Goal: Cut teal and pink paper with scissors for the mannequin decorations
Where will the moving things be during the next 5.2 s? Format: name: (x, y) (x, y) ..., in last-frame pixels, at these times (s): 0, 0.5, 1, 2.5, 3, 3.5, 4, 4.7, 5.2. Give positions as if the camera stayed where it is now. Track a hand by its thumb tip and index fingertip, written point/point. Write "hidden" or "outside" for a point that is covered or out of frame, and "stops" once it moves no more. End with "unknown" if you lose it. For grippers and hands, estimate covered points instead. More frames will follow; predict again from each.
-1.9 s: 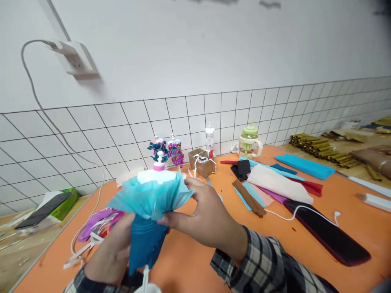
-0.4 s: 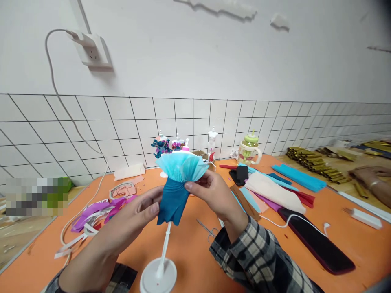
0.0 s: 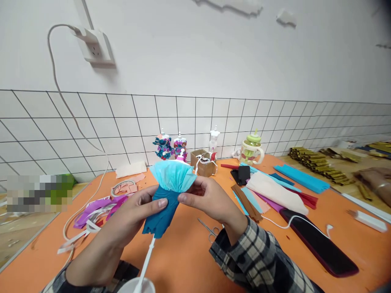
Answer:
mini mannequin in teal paper dress: (166, 199) (167, 218) (172, 237) (174, 223) stops
white tape roll with trailing strips: (99, 216) (99, 216) (99, 216) hidden hidden hidden (86, 216) (120, 257) (144, 286)
dark teal paper piece: (117, 218) (117, 218) (117, 218) hidden (111, 226) (129, 228) stops
left hand: (171, 200)/(169, 206) (174, 216)/(169, 213) (174, 239)/(174, 225) unknown
right hand: (173, 202)/(179, 195) (194, 204)/(196, 201) (181, 243)/(179, 234) (208, 210)/(206, 213) (214, 203)/(212, 204) (212, 203)/(210, 204) (210, 205)/(209, 207) (161, 270)/(155, 260) (149, 288)/(152, 275)

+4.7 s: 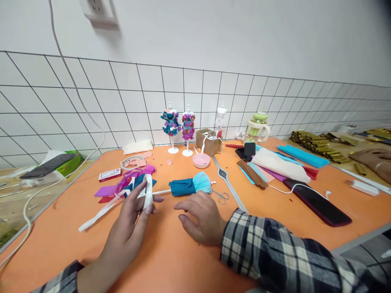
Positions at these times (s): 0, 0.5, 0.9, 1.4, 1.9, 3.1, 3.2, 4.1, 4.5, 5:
white tape roll with trailing strips: (148, 194) (171, 216) (171, 223) (170, 216) (169, 214) hidden hidden hidden (114, 199) (114, 199)
left hand: (150, 206)/(146, 181) (172, 232)/(170, 197) (174, 246)/(174, 206) (170, 233)/(178, 209) (166, 225)/(177, 212) unknown
right hand: (180, 216)/(174, 210) (172, 225)/(173, 218) (171, 232)/(173, 233) (180, 214)/(180, 219) (183, 207)/(183, 204) (187, 225)/(191, 234) (194, 199)/(192, 207) (198, 180)/(196, 183) (195, 185)/(194, 177) (197, 189)/(193, 185)

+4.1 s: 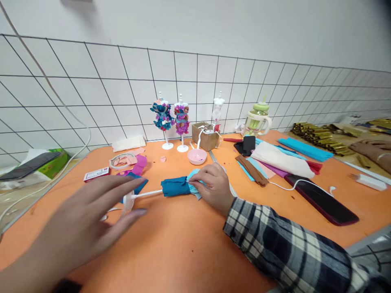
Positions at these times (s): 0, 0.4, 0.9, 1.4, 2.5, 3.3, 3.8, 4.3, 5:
mini mannequin in teal paper dress: (180, 186) (182, 183) (182, 186) (182, 188) (183, 187) (188, 187) (189, 185) (182, 186) (184, 185)
left hand: (129, 206)/(135, 179) (182, 187)/(179, 175) (180, 180)/(181, 179) (180, 181)/(183, 180) (185, 192)/(187, 186) (185, 194)/(189, 190) (180, 193)/(190, 192) (182, 194)/(179, 179) (185, 192)/(188, 177)
right hand: (190, 181)/(189, 183) (187, 186)/(186, 176) (191, 189)/(186, 185) (191, 191)/(186, 188) (198, 203)/(187, 184) (199, 193)/(188, 184) (200, 192)/(189, 185) (199, 194)/(188, 185) (205, 175)/(202, 163)

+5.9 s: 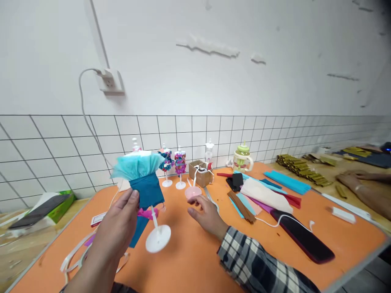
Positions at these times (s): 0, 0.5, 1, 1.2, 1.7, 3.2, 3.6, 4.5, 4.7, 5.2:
mini mannequin in teal paper dress: (145, 186) (143, 200) (140, 208) (146, 206) (145, 207) (184, 190) (179, 191) stops
long pink paper strip: (147, 213) (147, 213) (147, 213) (147, 213) (147, 213) (147, 213) (152, 214) (159, 277) (159, 283) (166, 265)
left hand: (140, 189)/(146, 191) (126, 193)/(140, 192) (146, 198)/(140, 204) (141, 198)/(139, 201) (144, 204)/(138, 195) (134, 221)/(133, 215) (150, 219)/(150, 214) (166, 260)/(160, 270) (171, 261)/(167, 272) (157, 276)/(144, 283)
right hand: (188, 209)/(188, 203) (145, 246)/(138, 260) (145, 253)/(139, 267) (147, 252)/(140, 265) (147, 253)/(140, 265) (178, 214)/(180, 209) (180, 214)/(181, 212) (176, 265)/(174, 265) (172, 282)/(161, 243) (180, 248)/(181, 248)

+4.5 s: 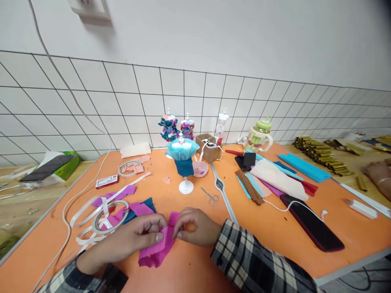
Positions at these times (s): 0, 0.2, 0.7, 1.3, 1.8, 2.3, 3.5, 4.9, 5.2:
long pink paper strip: (160, 244) (159, 249) (167, 232) (181, 217) (178, 231) (177, 223) (168, 225) (164, 216) (163, 233)
dark teal paper piece: (142, 208) (142, 208) (142, 208) (139, 200) (137, 211) stops
small metal scissors: (210, 196) (210, 196) (210, 196) (210, 196) (210, 196) hidden (212, 197) (217, 201) (189, 243)
left hand: (167, 236)/(161, 240) (172, 236)/(168, 243) (158, 244)/(145, 246) (140, 211)/(146, 206) (175, 230)/(176, 217) (173, 233)/(169, 242) (164, 219)/(166, 212) (164, 216)/(165, 219) (162, 219)/(166, 229)
right hand: (177, 237)/(175, 238) (172, 256)/(161, 217) (182, 224)/(183, 222) (198, 211)/(189, 214) (185, 231)/(173, 218) (198, 203)/(192, 203) (218, 199)/(217, 198) (219, 209)/(216, 207) (201, 266)/(197, 265)

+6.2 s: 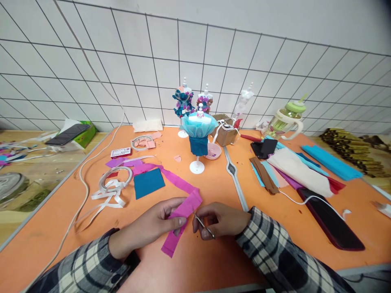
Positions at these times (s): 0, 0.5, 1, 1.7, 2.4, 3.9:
long pink paper strip: (185, 210) (188, 212) (184, 219) (183, 221) (183, 219) (183, 222)
small metal scissors: (204, 227) (203, 228) (201, 235) (200, 235) (200, 232) (199, 231)
left hand: (191, 220)/(196, 214) (182, 233)/(183, 183) (191, 226)/(186, 229) (188, 231)/(189, 223) (190, 222)/(181, 232) (195, 229)/(182, 234)
right hand: (198, 242)/(196, 235) (202, 254)/(196, 242) (208, 257)/(190, 251) (206, 263)/(197, 250) (206, 253)/(196, 248) (200, 247)/(195, 249)

